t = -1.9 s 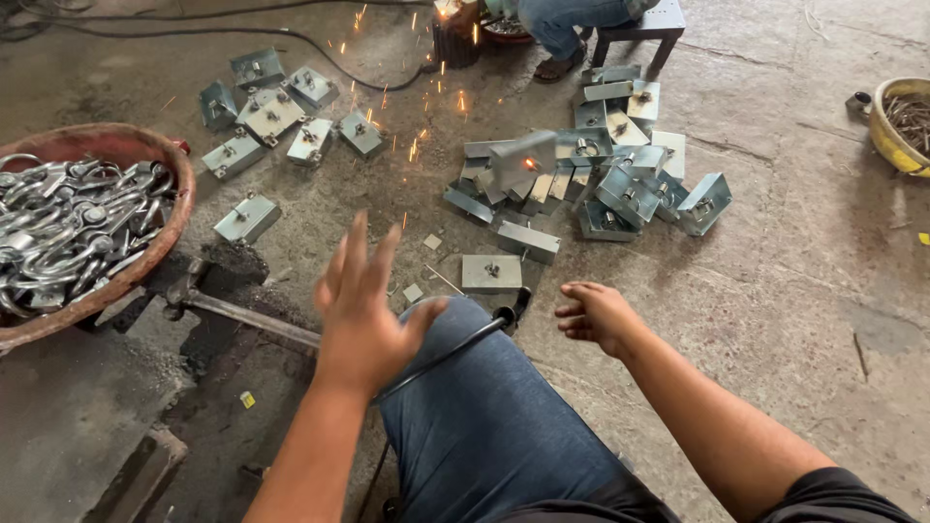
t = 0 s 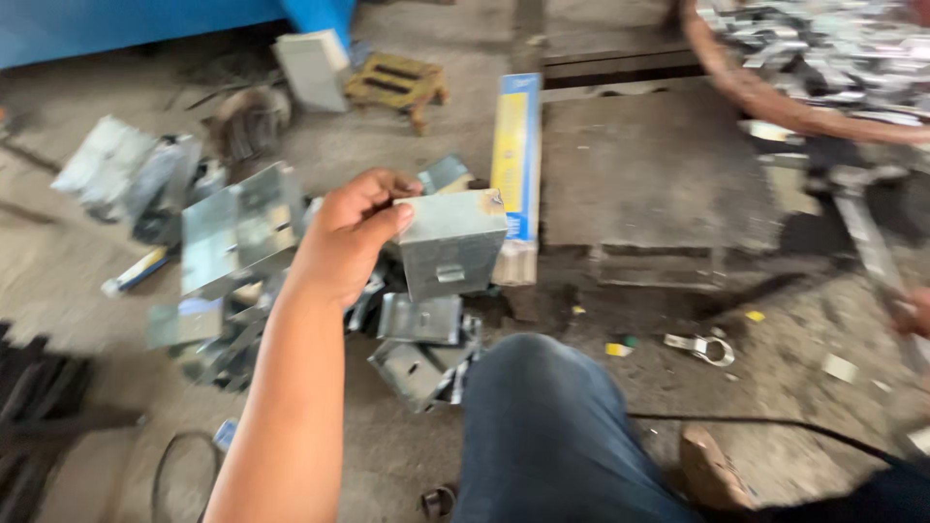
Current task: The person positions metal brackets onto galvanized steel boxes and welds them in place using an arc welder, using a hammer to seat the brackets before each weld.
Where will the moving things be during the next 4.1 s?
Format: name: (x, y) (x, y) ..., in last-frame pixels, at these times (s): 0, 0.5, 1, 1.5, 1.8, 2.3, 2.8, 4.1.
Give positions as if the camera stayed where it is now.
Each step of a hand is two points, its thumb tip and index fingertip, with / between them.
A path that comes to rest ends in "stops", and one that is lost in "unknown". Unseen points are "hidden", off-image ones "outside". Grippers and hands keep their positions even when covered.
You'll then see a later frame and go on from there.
galvanized steel box: (452, 243) (874, 265) (878, 245) outside outside outside (718, 261) (697, 261)
metal D-ring bracket: hidden hidden hidden hidden (870, 123) (764, 262) (681, 228) (670, 236)
ball-peen hammer: (872, 247) (872, 247) (872, 247) (872, 247) (872, 247) (872, 247) (868, 243) outside
left hand: (413, 210)/(419, 192) (711, 241)/(703, 198) (710, 222)/(723, 197) (880, 114)/(859, 68) (882, 127)/(859, 116) (739, 195)/(742, 220) (685, 193)/(679, 186) (665, 200)/(660, 174)

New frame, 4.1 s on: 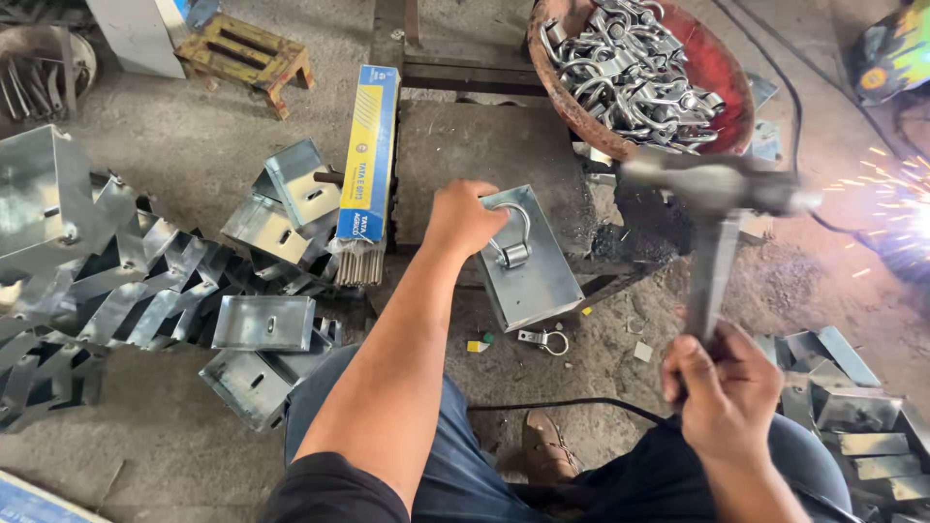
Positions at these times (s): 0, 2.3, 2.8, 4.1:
galvanized steel box: (526, 261) (514, 189) stops
metal D-ring bracket: (510, 240) (502, 170) (504, 180) hidden
welding electrode holder with rod: hidden (834, 334) (642, 274) (633, 276)
left hand: (505, 207)/(501, 183) (495, 165)/(498, 156) (495, 173)/(494, 164) (497, 172)/(497, 166)
right hand: (681, 340)/(674, 316) (856, 297)/(865, 293) (604, 282)/(635, 262) (600, 284)/(627, 265)

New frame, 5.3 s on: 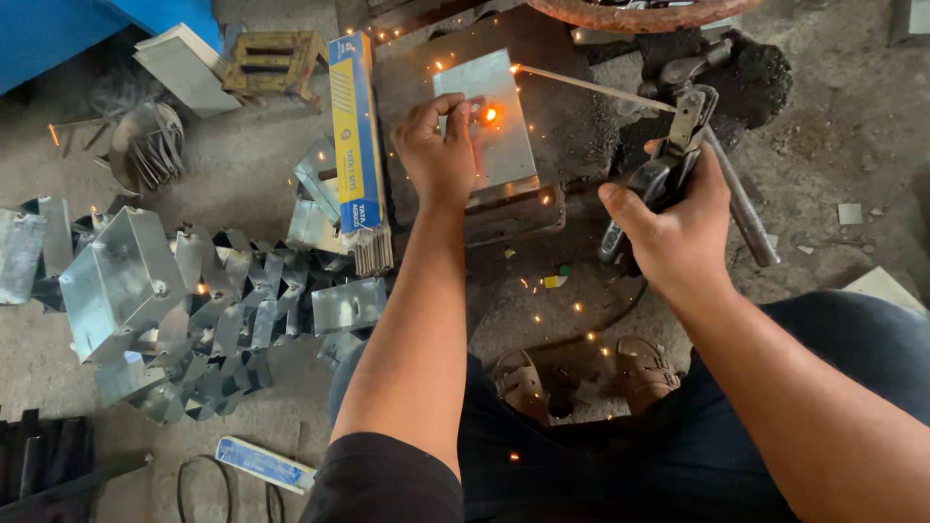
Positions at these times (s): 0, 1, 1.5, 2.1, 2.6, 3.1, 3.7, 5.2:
galvanized steel box: (488, 123) (480, 129) (502, 110) (504, 158) (489, 152) stops
metal D-ring bracket: (484, 115) (443, 130) (495, 140) (498, 151) (478, 144) stops
welding electrode holder with rod: (664, 174) (756, 173) (773, 179) (694, 191) (680, 185) (666, 189) (670, 186) (503, 315)
left hand: (462, 106)/(458, 103) (441, 181)/(437, 165) (443, 186)/(483, 162) (452, 227)/(426, 122) (471, 228)/(402, 156) (577, 347)/(573, 312) (567, 338)/(562, 307) (585, 327)/(593, 300)
right hand: (608, 190)/(654, 155) (713, 161)/(757, 140) (750, 155)/(782, 136) (654, 200)/(685, 156) (638, 201)/(656, 160) (630, 202)/(648, 176) (629, 203)/(653, 168) (490, 334)/(498, 263)

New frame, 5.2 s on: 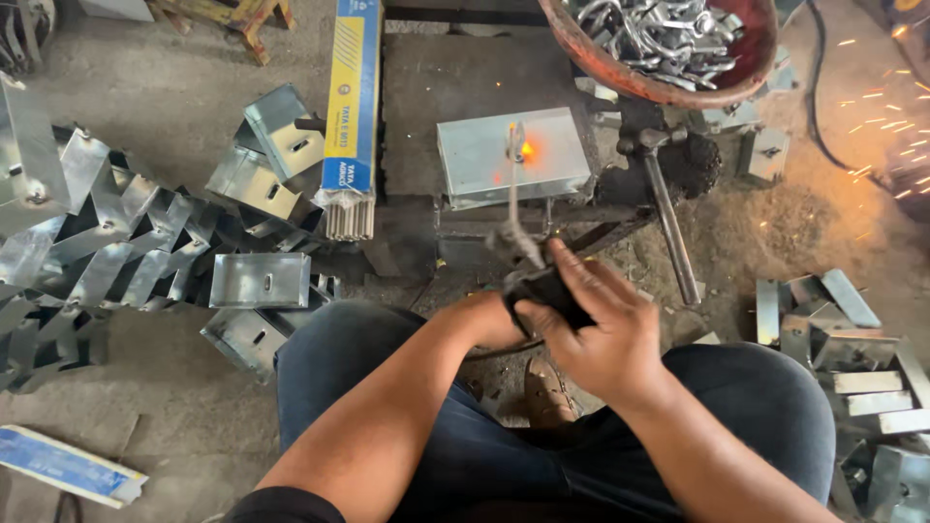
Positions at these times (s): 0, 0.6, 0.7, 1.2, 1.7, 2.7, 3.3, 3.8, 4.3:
galvanized steel box: (513, 157) (513, 157) (513, 157) (513, 157) (513, 157) (513, 157) (525, 143) (555, 104) outside
metal D-ring bracket: (517, 144) (517, 144) (517, 144) (517, 144) (517, 144) (517, 144) (521, 128) (599, 91) hidden
welding electrode holder with rod: (546, 288) (493, 264) (487, 265) (486, 262) (484, 259) (496, 267) (873, 379) (763, 442) (757, 412)
left hand: (538, 333)/(543, 312) (547, 328)/(558, 322) (546, 329)/(559, 321) (548, 319)/(561, 305) (551, 318)/(562, 304) (536, 325)/(540, 302) (489, 201)/(471, 114) (525, 194)/(561, 97) outside
right hand: (524, 305)/(560, 238) (480, 286)/(498, 225) (476, 283)/(492, 223) (477, 279)/(493, 220) (476, 275)/(487, 216) (481, 282)/(510, 223) (913, 359)/(878, 361) (789, 447)/(753, 442) (792, 441)/(778, 429)

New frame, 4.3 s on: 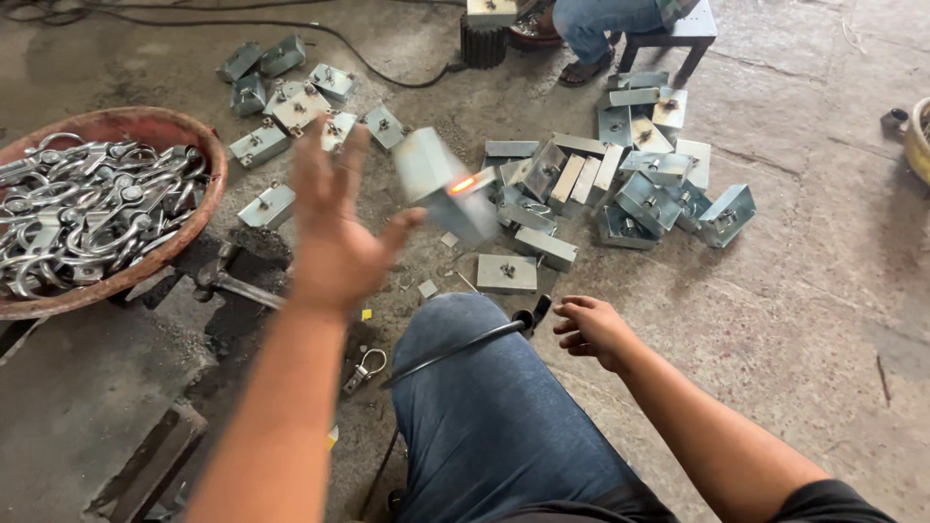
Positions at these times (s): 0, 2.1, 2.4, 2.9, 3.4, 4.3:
galvanized steel box: hidden outside outside outside (149, 513) (219, 513)
left hand: (421, 233)/(364, 134) outside outside outside outside/(172, 504) (144, 250)/(111, 252)
right hand: (564, 307)/(559, 302) (282, 402)/(270, 376) (239, 431)/(227, 410) (260, 418)/(255, 412) (231, 502)/(231, 475) (234, 485)/(232, 474)

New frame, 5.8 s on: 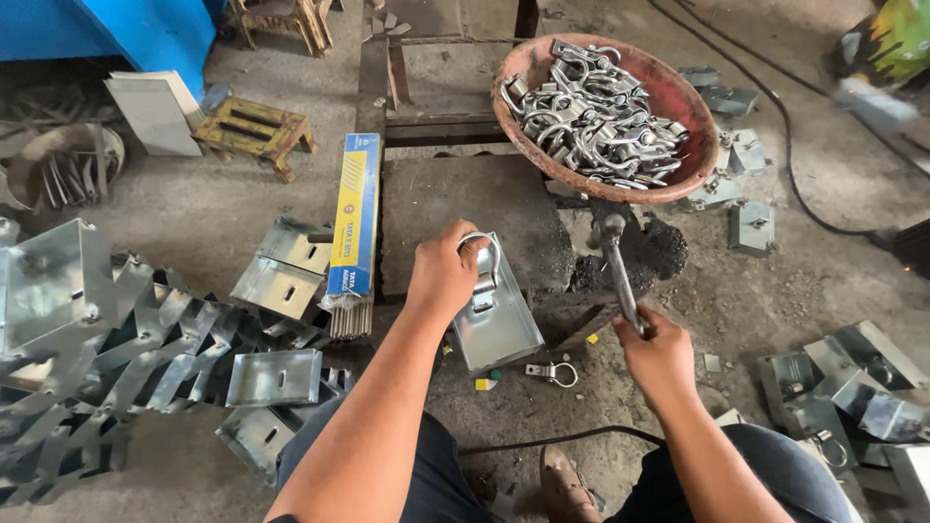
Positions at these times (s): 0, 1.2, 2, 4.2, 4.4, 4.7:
galvanized steel box: (493, 307) (495, 307) (491, 261) (463, 232) stops
metal D-ring bracket: (481, 272) (477, 294) (539, 268) (460, 216) stops
ball-peen hammer: (620, 276) (718, 346) (603, 301) (649, 303) stops
left hand: (483, 236)/(473, 235) (464, 261)/(459, 239) (476, 241)/(479, 232) (452, 216)/(445, 205) (453, 216)/(452, 206) (451, 219)/(450, 213)
right hand: (618, 321)/(631, 313) (679, 372)/(664, 361) (614, 328)/(618, 296) unknown

